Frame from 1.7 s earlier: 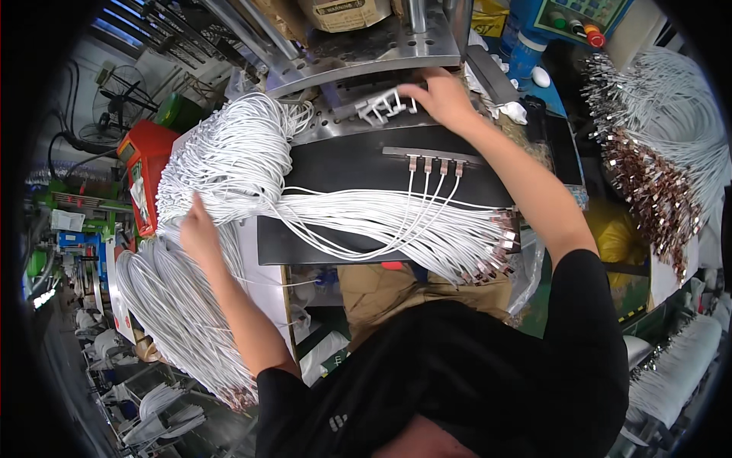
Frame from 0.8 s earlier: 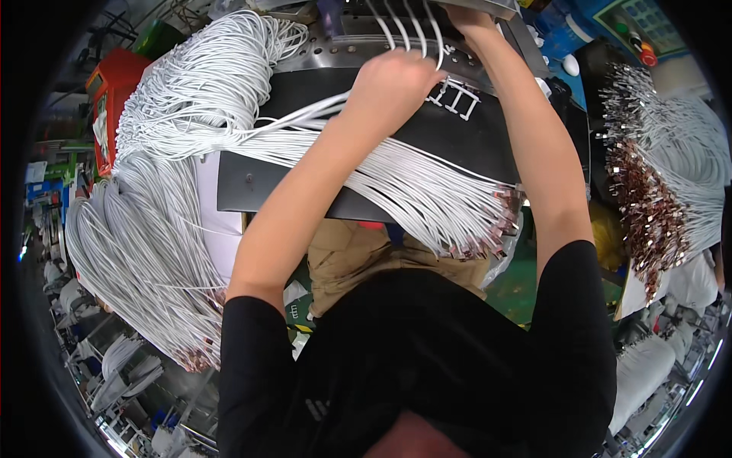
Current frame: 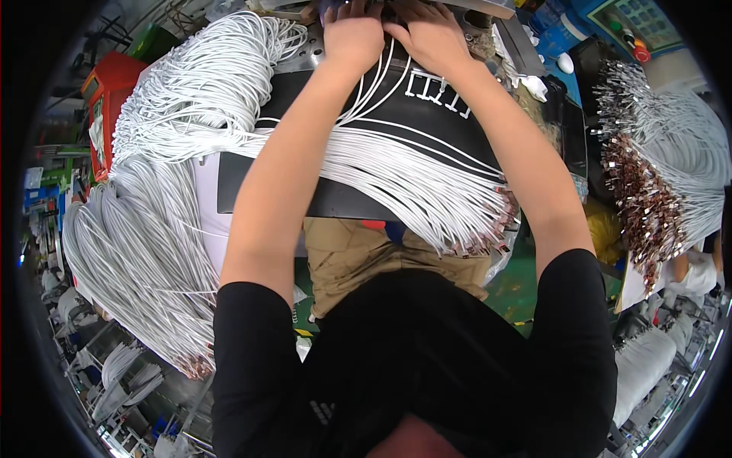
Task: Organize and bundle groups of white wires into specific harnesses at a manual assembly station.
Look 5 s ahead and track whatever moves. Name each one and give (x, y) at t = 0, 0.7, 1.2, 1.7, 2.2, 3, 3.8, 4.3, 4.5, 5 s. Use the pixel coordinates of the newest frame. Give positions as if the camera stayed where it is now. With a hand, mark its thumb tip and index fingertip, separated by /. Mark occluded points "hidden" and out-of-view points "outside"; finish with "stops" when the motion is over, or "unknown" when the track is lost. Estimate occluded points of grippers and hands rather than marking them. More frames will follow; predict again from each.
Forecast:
bunch of four white cables: (368, 97) (351, 95) stops
bunch of four white cables: hidden hidden hidden hidden hidden (395, 99) (407, 120) (404, 113) (416, 141) (393, 164)
left hand: (377, 26)/(373, 4) (322, 235)/(335, 250) (295, 216)/(304, 222) (297, 219)/(307, 226) (409, 233)/(407, 182) (349, 126)/(331, 115) (366, 105)/(361, 105) (376, 100)/(354, 112) (397, 145)/(377, 169) (447, 149)/(453, 162)
right hand: (392, 22)/(404, 2) (558, 215)/(548, 221) (479, 252)/(484, 235) (474, 250)/(476, 228) (526, 167)/(511, 169) (532, 231)/(532, 225) (452, 139)/(450, 117) (438, 116)/(428, 99) (470, 120)/(463, 106) (457, 114)/(437, 111)

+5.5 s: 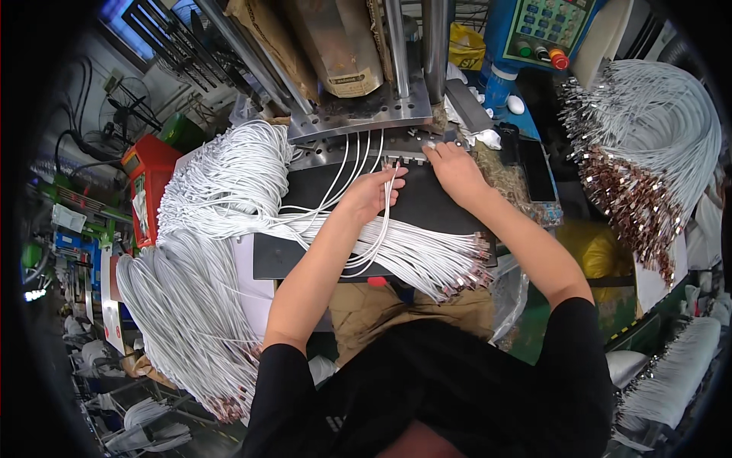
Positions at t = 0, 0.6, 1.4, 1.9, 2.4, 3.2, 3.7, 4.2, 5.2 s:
metal connector holder bar: hidden hidden hidden hidden hidden hidden hidden (371, 151) (404, 156)
metal connector holder bar: (409, 158) (409, 163) (412, 159) (416, 165) (421, 165) (411, 182) (411, 182) (411, 182) hidden
bunch of four white cables: (343, 183) (343, 183) (343, 183) (343, 183) (343, 183) (362, 153) (355, 154) (255, 214) hidden
bunch of four white cables: (380, 229) (385, 236) (387, 236) (389, 236) (389, 237) (396, 245) (396, 245) (396, 245) (367, 194)
left hand: (393, 169)/(402, 173) (417, 188)/(416, 193) (410, 182)/(417, 189) (413, 184)/(417, 193) (405, 178)/(409, 189) (378, 153)/(349, 138) (351, 162)/(350, 174) (268, 214)/(270, 222) (386, 136)/(379, 140)
right hand: (429, 166)/(425, 149) (428, 171)/(420, 168) (433, 174)/(428, 166) (428, 181)/(426, 171) (428, 186)/(428, 176) (420, 138)/(428, 132) (387, 79)/(390, 68) (409, 140)/(411, 120) (400, 71)/(403, 68)

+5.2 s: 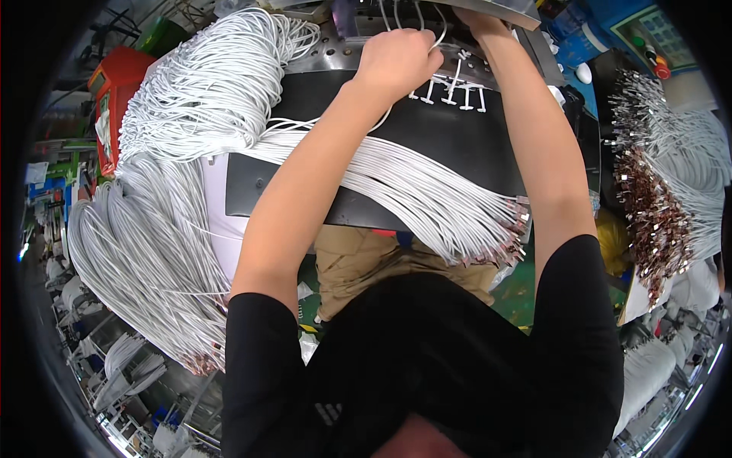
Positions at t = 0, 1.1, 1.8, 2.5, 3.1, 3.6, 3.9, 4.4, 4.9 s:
white plastic molding runner: (450, 93) (450, 93) (450, 93) (450, 93) (450, 93) (549, 206) hidden hidden hidden
bunch of four white cables: (383, 114) (392, 96) stops
bunch of four white cables: hidden hidden hidden hidden hidden hidden (413, 115) (382, 116) (411, 121)
left hand: (431, 51)/(420, 52) (395, 20)/outside (314, 233)/(329, 244) (309, 221)/(318, 226) (401, 266)/(400, 222) (382, 171)/(378, 134) (338, 127)/(331, 112) (333, 122)/(325, 127) (354, 113)/(339, 125)
right hand: outside (420, 23)/(430, 6) (523, 241)/(521, 244) (484, 261)/(489, 245) (570, 205)/(545, 196) (567, 212)/(550, 208) (535, 249)/(536, 245) (443, 128)/(452, 103) (434, 131)/(439, 119)

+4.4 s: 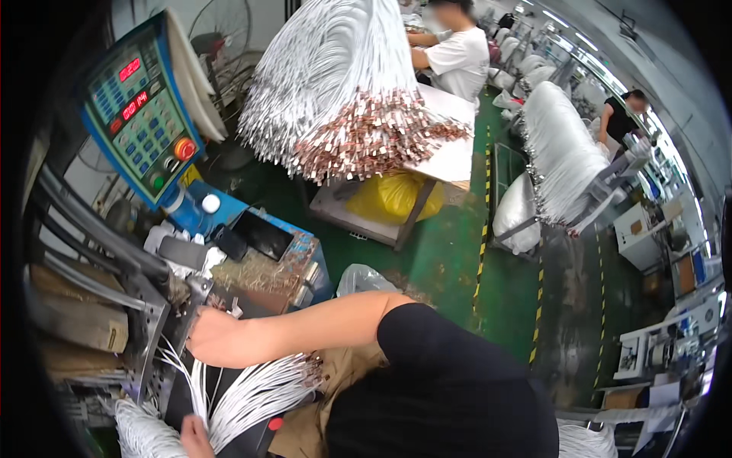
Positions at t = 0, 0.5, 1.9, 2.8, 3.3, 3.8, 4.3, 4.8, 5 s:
metal connector holder bar: (190, 337) (190, 337) (190, 337) (198, 338) (200, 334) (203, 337) (202, 343) (210, 358) (210, 358)
bunch of four white cables: (177, 362) (177, 362) (177, 362) (177, 362) (177, 362) (177, 362) (177, 362) (184, 376) (183, 369)
bunch of four white cables: (199, 392) (209, 376) (233, 403) (239, 400) (239, 400) (241, 400) (244, 401) stops
left hand: (197, 416)/(200, 420) (195, 402)/(202, 412) (196, 358)/(203, 350) (215, 353)/(227, 354) (210, 357)/(220, 357) (212, 358)/(221, 359) (219, 364)/(227, 371) (180, 363)/(183, 362) (160, 351)/(170, 345)
right hand: (214, 361)/(199, 349) (212, 370)/(207, 361) (201, 323)/(183, 322) (218, 334)/(212, 331) (219, 337)/(216, 329) (224, 341)/(219, 332) (227, 345)/(224, 334) (206, 317)/(200, 309) (179, 310)/(171, 303)

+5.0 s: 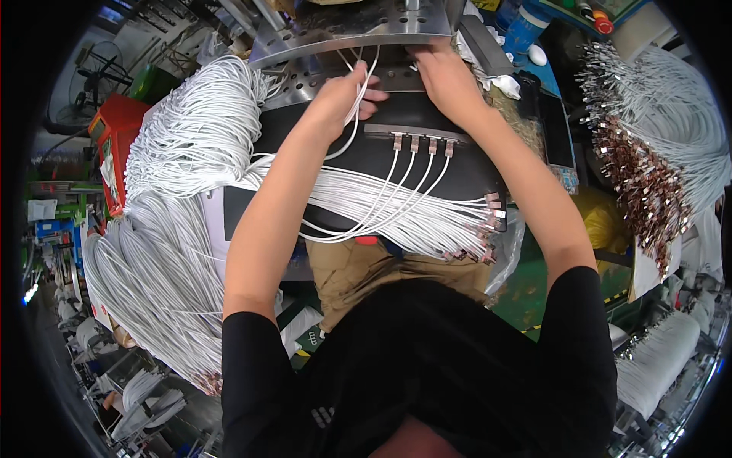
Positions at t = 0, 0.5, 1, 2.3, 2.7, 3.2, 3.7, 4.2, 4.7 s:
metal connector holder bar: hidden hidden (380, 84) (396, 96) stops
white plastic molding runner: hidden hidden (389, 99) (402, 111) stops
bunch of four white cables: (356, 103) (335, 80) (242, 166) hidden hidden hidden hidden hidden hidden
bunch of four white cables: (395, 200) (395, 200) (395, 200) (349, 119) (355, 116) (340, 116) stops
left hand: (353, 65)/(364, 74) (347, 87)/(348, 89) (268, 169)/(274, 174) (350, 58)/(347, 54) (344, 48)/(338, 28) (339, 259)/(354, 268) (301, 229)/(322, 230) (305, 231)/(324, 233) (398, 215)/(391, 180)
right hand: (422, 67)/(420, 54) (388, 9)/(395, 4) (411, 79)/(417, 62) (375, 41)/(380, 31) (371, 44)/(380, 28) (551, 205)/(547, 197) (490, 236)/(494, 227) (478, 224)/(481, 220) (499, 158)/(486, 162)

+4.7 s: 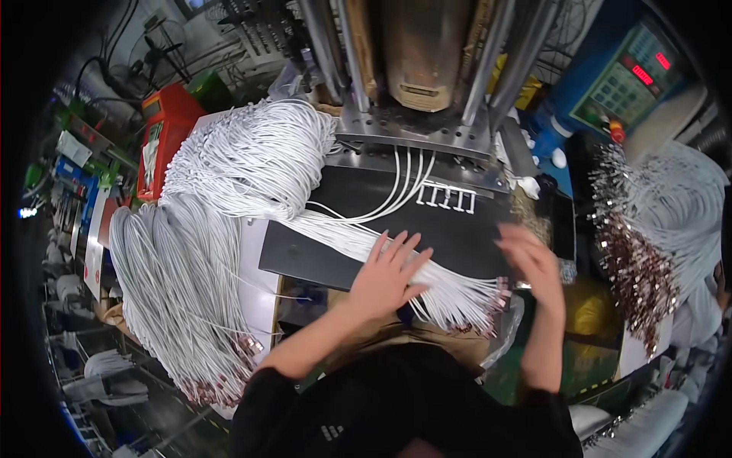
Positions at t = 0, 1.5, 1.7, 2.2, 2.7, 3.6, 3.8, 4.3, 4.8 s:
bunch of four white cables: hidden (418, 191) (446, 235) (418, 286) (419, 250) (412, 262) (409, 263) stops
left hand: (420, 284)/(421, 253) (375, 200)/(371, 203) (434, 233)/(421, 230) (459, 266)/(463, 279) (429, 179)/(437, 187) (449, 225)/(447, 232) (448, 222)/(447, 229) (444, 223)/(446, 230) (438, 213)/(439, 222)
right hand: (513, 248)/(501, 250) (473, 229)/(469, 202) (476, 232)/(468, 213) (481, 220)/(474, 209) (465, 220)/(461, 209) (467, 206)/(455, 195) (459, 209)/(452, 198) (459, 215)/(452, 202) (457, 216)/(458, 205)

